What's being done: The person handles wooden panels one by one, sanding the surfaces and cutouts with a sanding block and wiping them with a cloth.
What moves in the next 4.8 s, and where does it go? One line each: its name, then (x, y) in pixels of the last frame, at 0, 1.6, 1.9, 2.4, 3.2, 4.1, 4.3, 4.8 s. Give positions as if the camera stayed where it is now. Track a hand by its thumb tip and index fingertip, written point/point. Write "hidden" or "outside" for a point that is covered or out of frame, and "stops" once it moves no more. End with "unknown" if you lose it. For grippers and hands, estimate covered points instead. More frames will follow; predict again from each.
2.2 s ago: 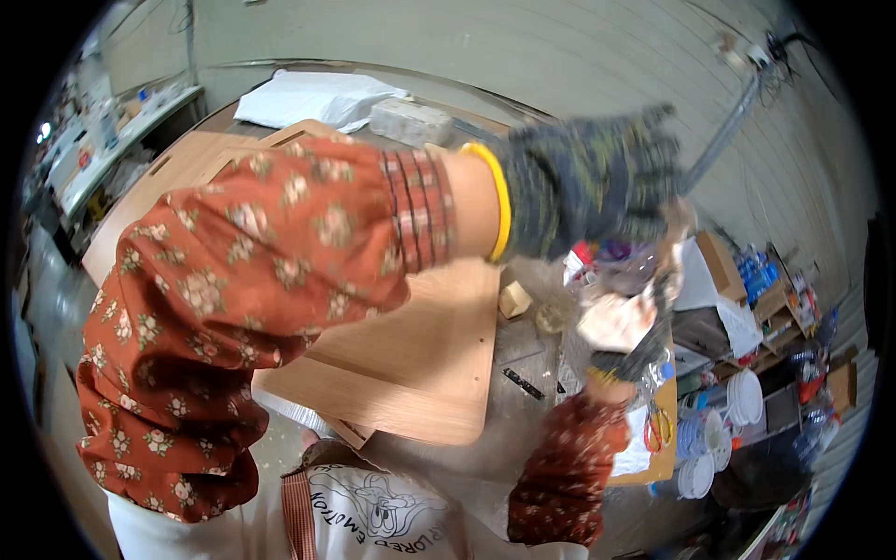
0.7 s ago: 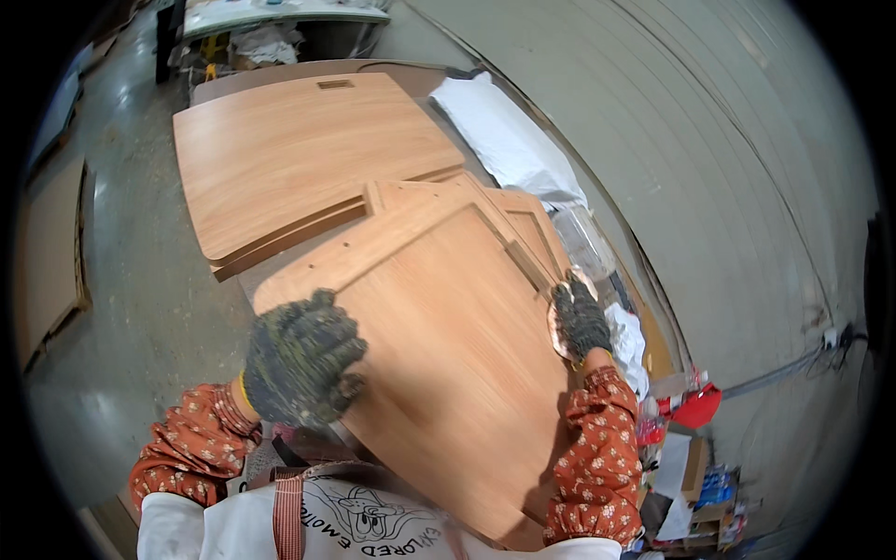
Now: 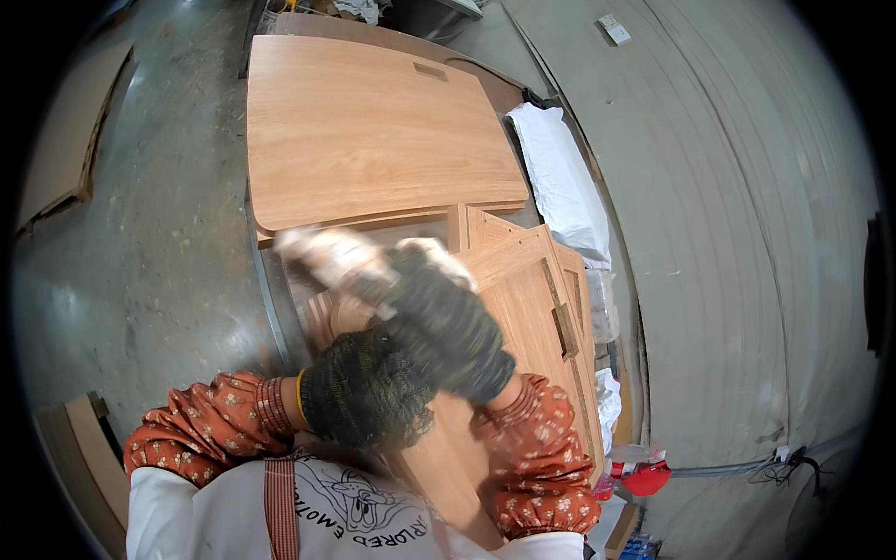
wooden panel with handle cutout: (483, 350) (447, 358) (436, 363) (437, 349) (481, 388) (477, 374) (477, 393) (490, 402)
stained white wiping cloth: (367, 266) (297, 231) (273, 256) (347, 206) (499, 231) (464, 414) (415, 333) (431, 390)
left hand: (411, 410)/(427, 381) (407, 407)/(437, 377) (376, 346)/(417, 358) (430, 416)/(451, 396) (408, 445)/(436, 426) (443, 322)/(468, 317) (437, 319)/(464, 322) (437, 316)/(450, 311)
right hand: (399, 300)/(392, 259) (319, 249)/(322, 212) (287, 282)/(286, 258) (354, 185)/(360, 168) (544, 268)/(549, 250) (425, 435)/(454, 426) (343, 291)/(384, 279) (389, 387)/(435, 398)

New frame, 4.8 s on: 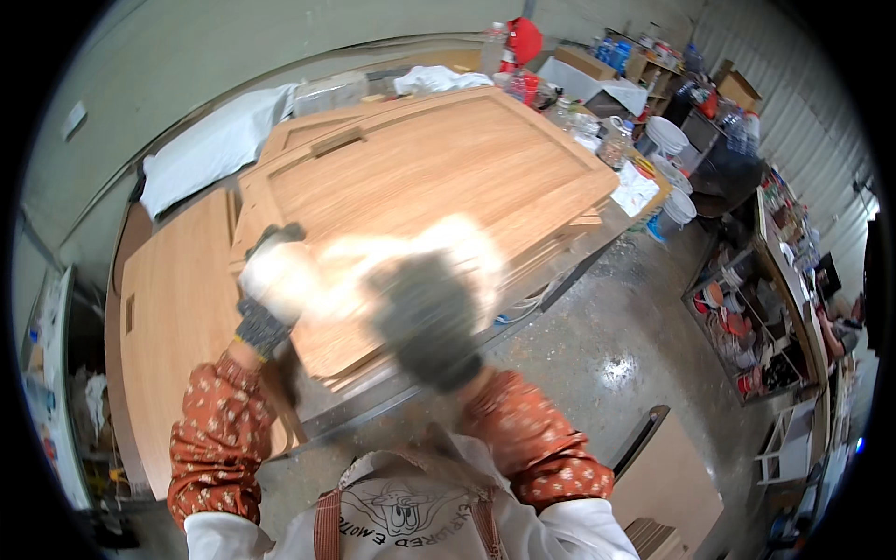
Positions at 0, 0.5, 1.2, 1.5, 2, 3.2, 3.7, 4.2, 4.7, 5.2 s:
wooden panel with handle cutout: (413, 196) (430, 199) (432, 206) (425, 259) (387, 53) (366, 141) (364, 97) (324, 94) (367, 95) (394, 109)
stained white wiping cloth: (385, 269) (558, 167) (567, 154) (561, 152) (575, 165) (626, 151) (519, 102) stops
left hand: (315, 269)/(310, 256) (349, 276)/(340, 250) (452, 315)/(461, 273) (476, 366)/(482, 304) outside (297, 170)/(289, 153) (314, 159)/(285, 150) (265, 171)/(254, 157) (329, 150)/(304, 141) (359, 185)/(331, 167)
right hand: (393, 312)/(396, 263) (549, 192)/(549, 174) (594, 175)/(590, 161) (605, 164)/(594, 151) (598, 190)/(596, 171) (657, 161)/(655, 154) (474, 88)/(466, 74) (411, 119)/(393, 101) (483, 157)/(486, 122) (518, 124)/(520, 110)

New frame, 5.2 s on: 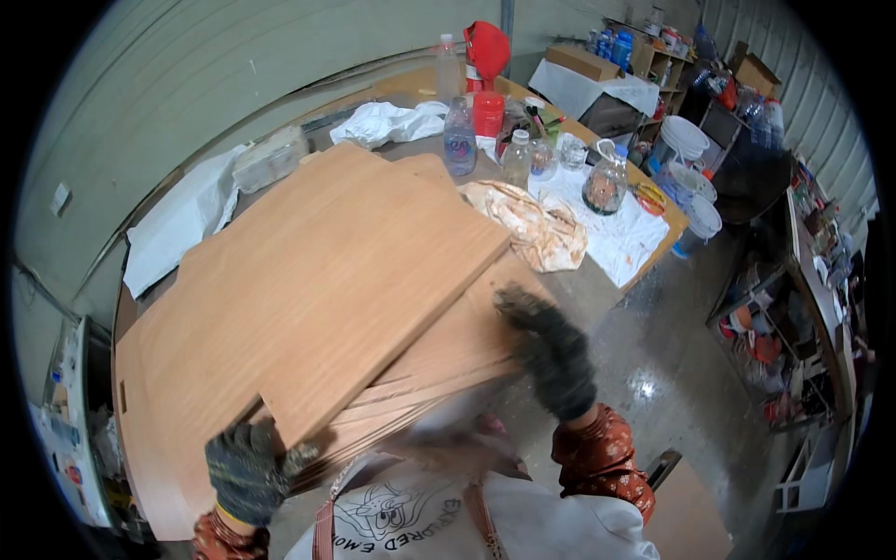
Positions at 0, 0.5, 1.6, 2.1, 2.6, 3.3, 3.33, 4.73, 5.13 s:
wooden panel with handle cutout: (322, 287) (337, 288) (299, 326) (272, 346) (254, 373) (249, 399) (250, 399) (243, 394) (241, 405)
stained white wiping cloth: (532, 224) (530, 207) (554, 259) stops
yellow sanding block: hidden (479, 202) (493, 154) (483, 142) (317, 360) (308, 333) (308, 333) (317, 359) (292, 416)
left hand: (307, 454)/(265, 430) (334, 465)/(281, 446) (365, 428)/(311, 397) (346, 446)/(284, 404) (290, 453)/(256, 441) (301, 451)/(273, 435) (301, 450)/(273, 435) (278, 470)/(245, 455) (282, 466)/(249, 452)
right hand: (521, 332)/(523, 287) (547, 221)/(547, 206) (495, 158)/(494, 127) (493, 159)/(496, 106) (348, 377)/(287, 342) (347, 317)/(297, 344) (341, 317)/(291, 348) (353, 348)/(317, 370) (314, 408)/(281, 428)

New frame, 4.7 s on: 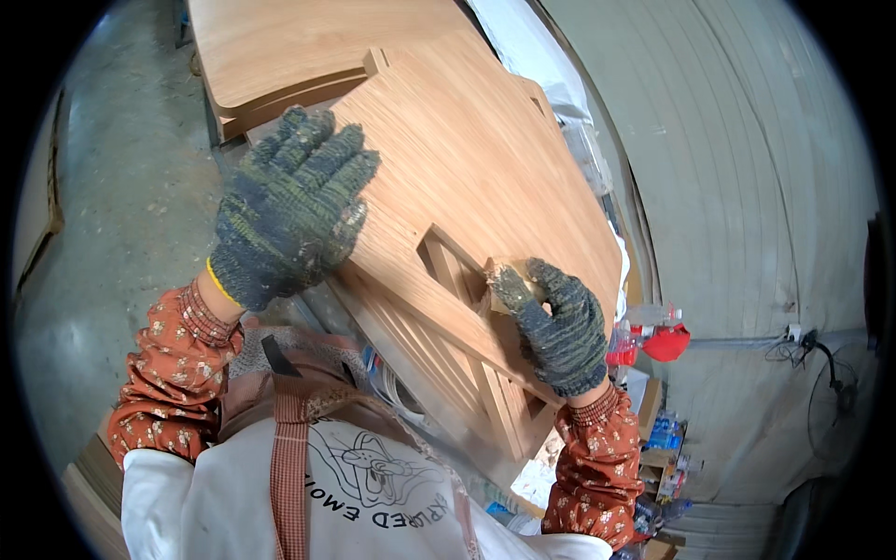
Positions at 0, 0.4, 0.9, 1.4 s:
wooden panel with handle cutout: (469, 182) (450, 172) (463, 182) (501, 189)
yellow sanding block: (512, 284) (448, 250) (482, 261) (459, 257)
left hand: (340, 203)/(365, 156) (343, 207)/(365, 161) (355, 211)/(373, 164) (360, 217)/(383, 174)
right hand: (515, 315)/(501, 283) (456, 277)/(433, 234) (485, 279)/(486, 218) (466, 262)/(463, 211)

